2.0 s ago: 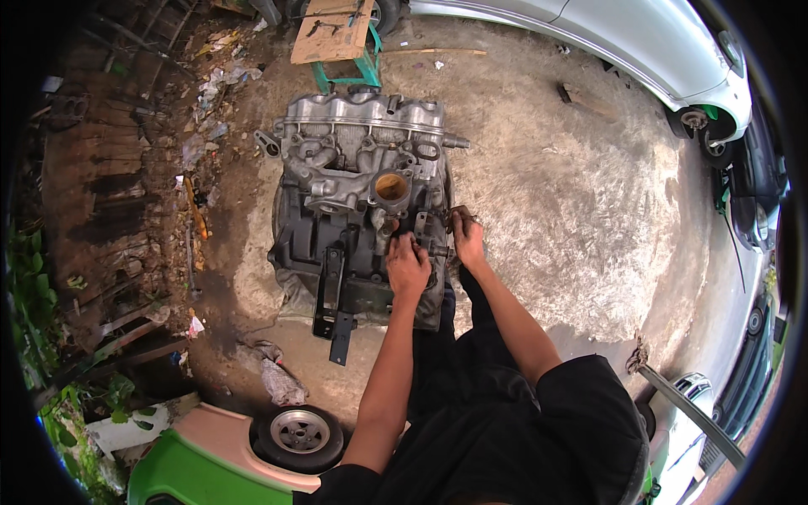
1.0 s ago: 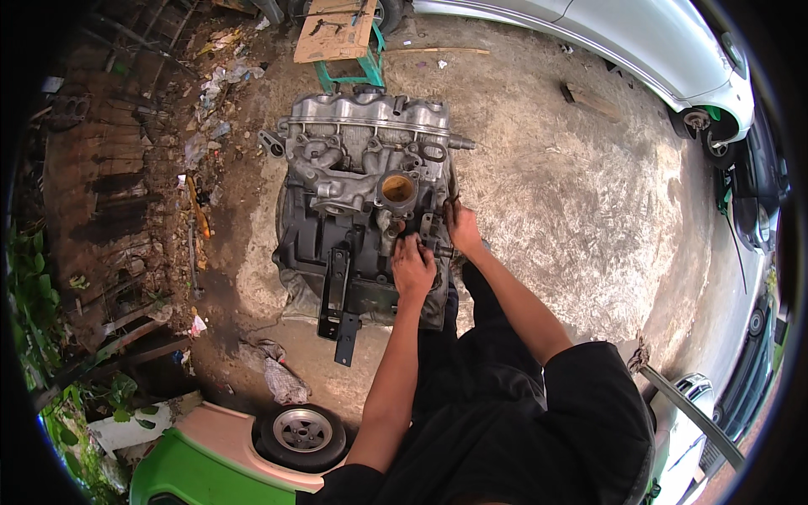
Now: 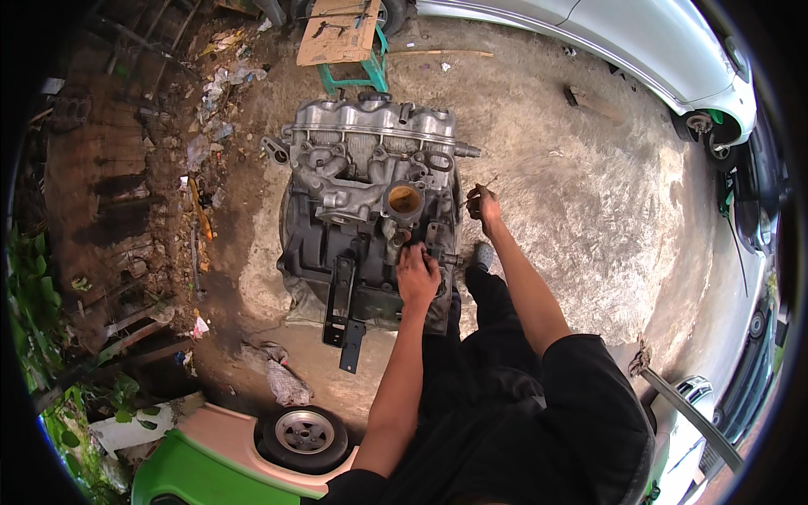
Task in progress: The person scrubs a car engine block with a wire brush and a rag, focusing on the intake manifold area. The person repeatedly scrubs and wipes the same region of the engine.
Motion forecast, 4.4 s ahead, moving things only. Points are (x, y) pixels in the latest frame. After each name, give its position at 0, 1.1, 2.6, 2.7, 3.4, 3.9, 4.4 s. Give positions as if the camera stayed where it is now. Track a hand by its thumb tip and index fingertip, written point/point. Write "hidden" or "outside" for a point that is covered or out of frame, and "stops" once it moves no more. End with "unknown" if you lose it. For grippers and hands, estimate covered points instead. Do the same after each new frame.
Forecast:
slim metal wrench: (477, 193) (456, 230) (451, 202) (450, 203) (466, 232) (462, 223) (458, 211)
right hand: (476, 187)/(467, 197) (451, 235)/(459, 224) (445, 203)/(450, 199) (447, 201)/(448, 205) (463, 227)/(460, 227) (454, 226)/(453, 221) (449, 213)/(452, 206)

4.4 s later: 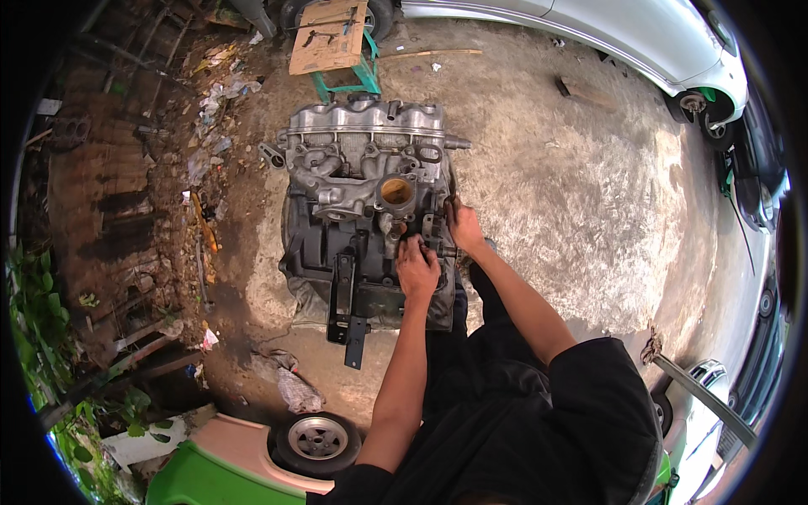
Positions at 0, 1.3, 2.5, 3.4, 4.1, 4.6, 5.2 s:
slim metal wrench: (454, 205) (455, 226) (454, 208) (465, 221) (456, 224) (452, 216) (451, 215)
right hand: (446, 207)/(449, 201) (450, 224)/(450, 221) (447, 213)/(447, 204) (460, 215)/(455, 219) (452, 218)/(450, 217) (448, 218)/(449, 213) (447, 202)/(443, 209)

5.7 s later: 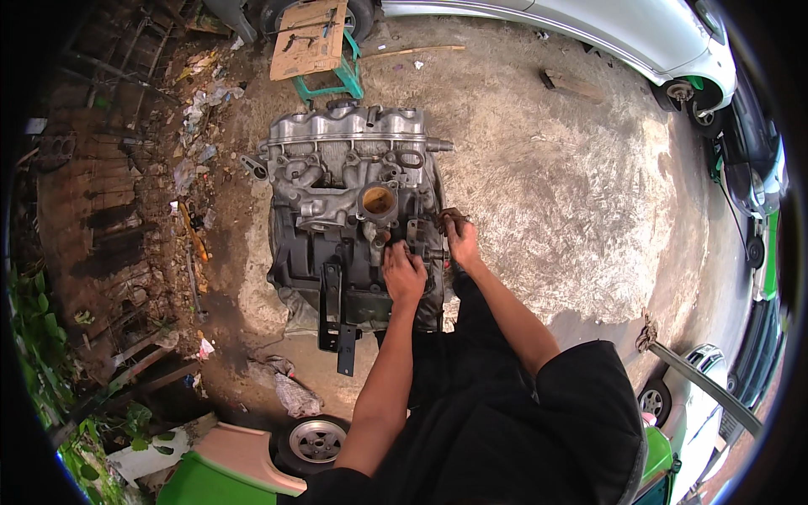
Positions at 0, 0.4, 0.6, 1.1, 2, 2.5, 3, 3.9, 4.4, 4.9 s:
slim metal wrench: (452, 220) (442, 219) (442, 222) (436, 203) (447, 227) (439, 225) (443, 203) (445, 221) (440, 223) (441, 204)
right hand: (447, 218)/(442, 218) (437, 222)/(435, 219) (436, 224)/(435, 219) (432, 202)/(430, 204) (441, 222)/(437, 219) (433, 225)/(434, 220) (439, 195)/(437, 202) (437, 227)/(436, 216) (435, 228)/(434, 216) (435, 217)/(435, 208)

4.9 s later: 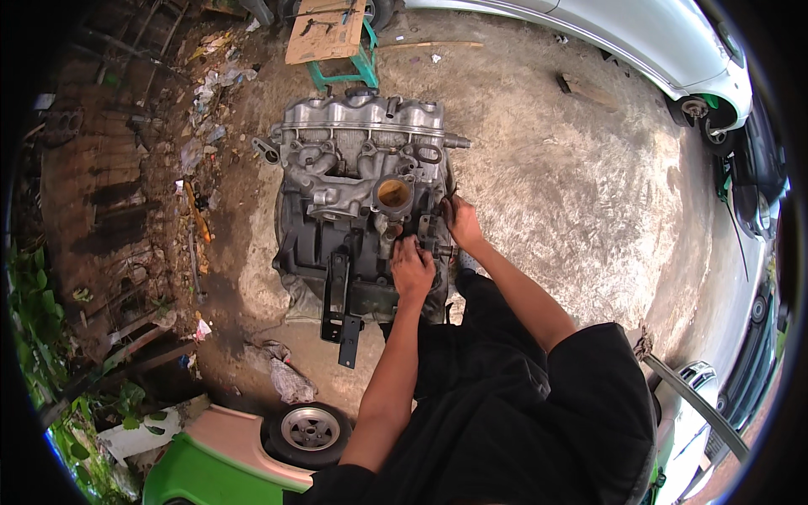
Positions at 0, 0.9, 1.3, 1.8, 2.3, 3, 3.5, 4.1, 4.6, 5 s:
slim metal wrench: (452, 201) (447, 203) (469, 196) (460, 216) (458, 209) (450, 223) (449, 215) (463, 189) (463, 216) (456, 220)
right hand: (445, 213)/(446, 204) (440, 197)/(440, 202) (464, 184)/(455, 196) (454, 215)/(457, 211) (448, 217)/(452, 204) (446, 225)/(447, 213) (444, 217)/(446, 212) (460, 181)/(457, 191) (458, 212)/(454, 214) (453, 219)/(451, 217)

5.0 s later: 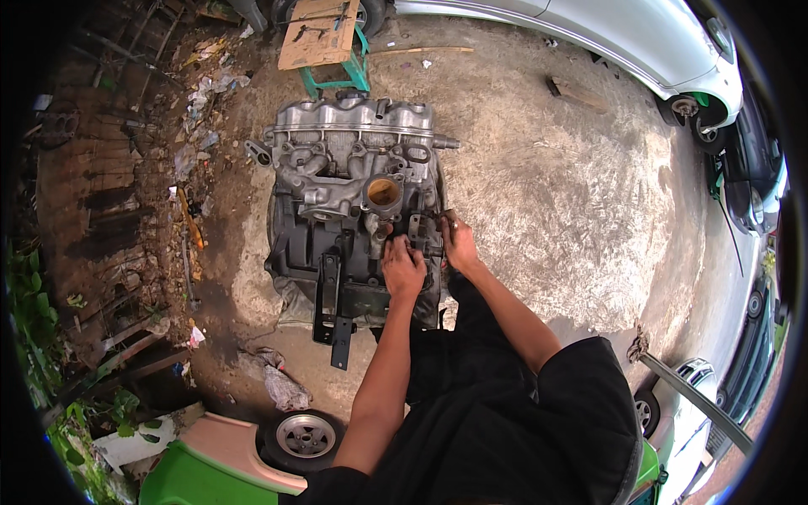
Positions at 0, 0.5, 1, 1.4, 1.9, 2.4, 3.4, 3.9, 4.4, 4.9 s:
slim metal wrench: (447, 221) (441, 217) (439, 221) (439, 205) (452, 201) (445, 220) (442, 204) (452, 187) (454, 205) (441, 218)
right hand: (443, 219)/(442, 218) (438, 216)/(438, 217) (434, 225)/(438, 216) (434, 197)/(433, 202) (449, 200)/(446, 205) (442, 217)/(441, 217) (435, 206)/(436, 205) (447, 180)/(448, 189) (448, 205)/(447, 211) (436, 217)/(438, 220)

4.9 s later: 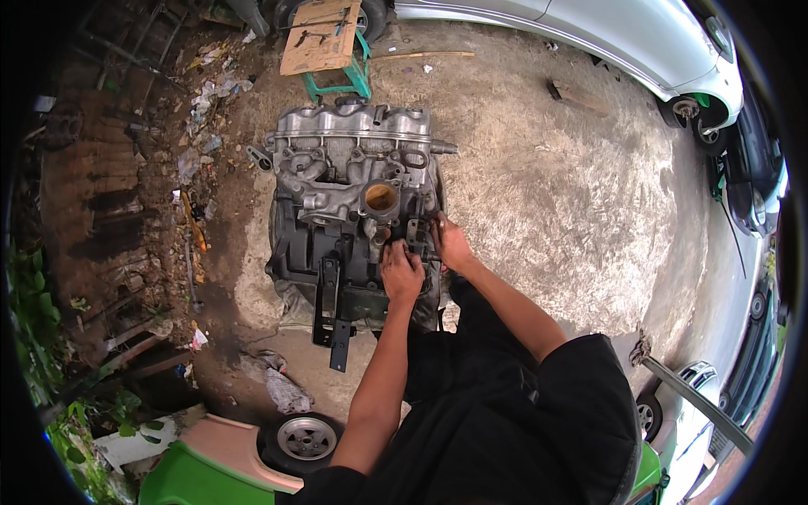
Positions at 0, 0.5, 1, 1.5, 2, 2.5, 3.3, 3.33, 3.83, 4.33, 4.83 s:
slim metal wrench: (441, 222) (439, 210) (458, 194) (449, 219) (445, 210) (439, 205) (446, 219) (446, 219) (437, 224) (437, 211) (459, 208)
right hand: (436, 222)/(437, 224) (432, 210)/(433, 208) (454, 190)/(446, 197) (443, 219)/(440, 219) (436, 217)/(436, 216) (433, 202)/(432, 206) (440, 218)/(438, 220) (439, 219)/(437, 219) (434, 227)/(434, 222) (428, 201)/(425, 206) (453, 207)/(448, 215)

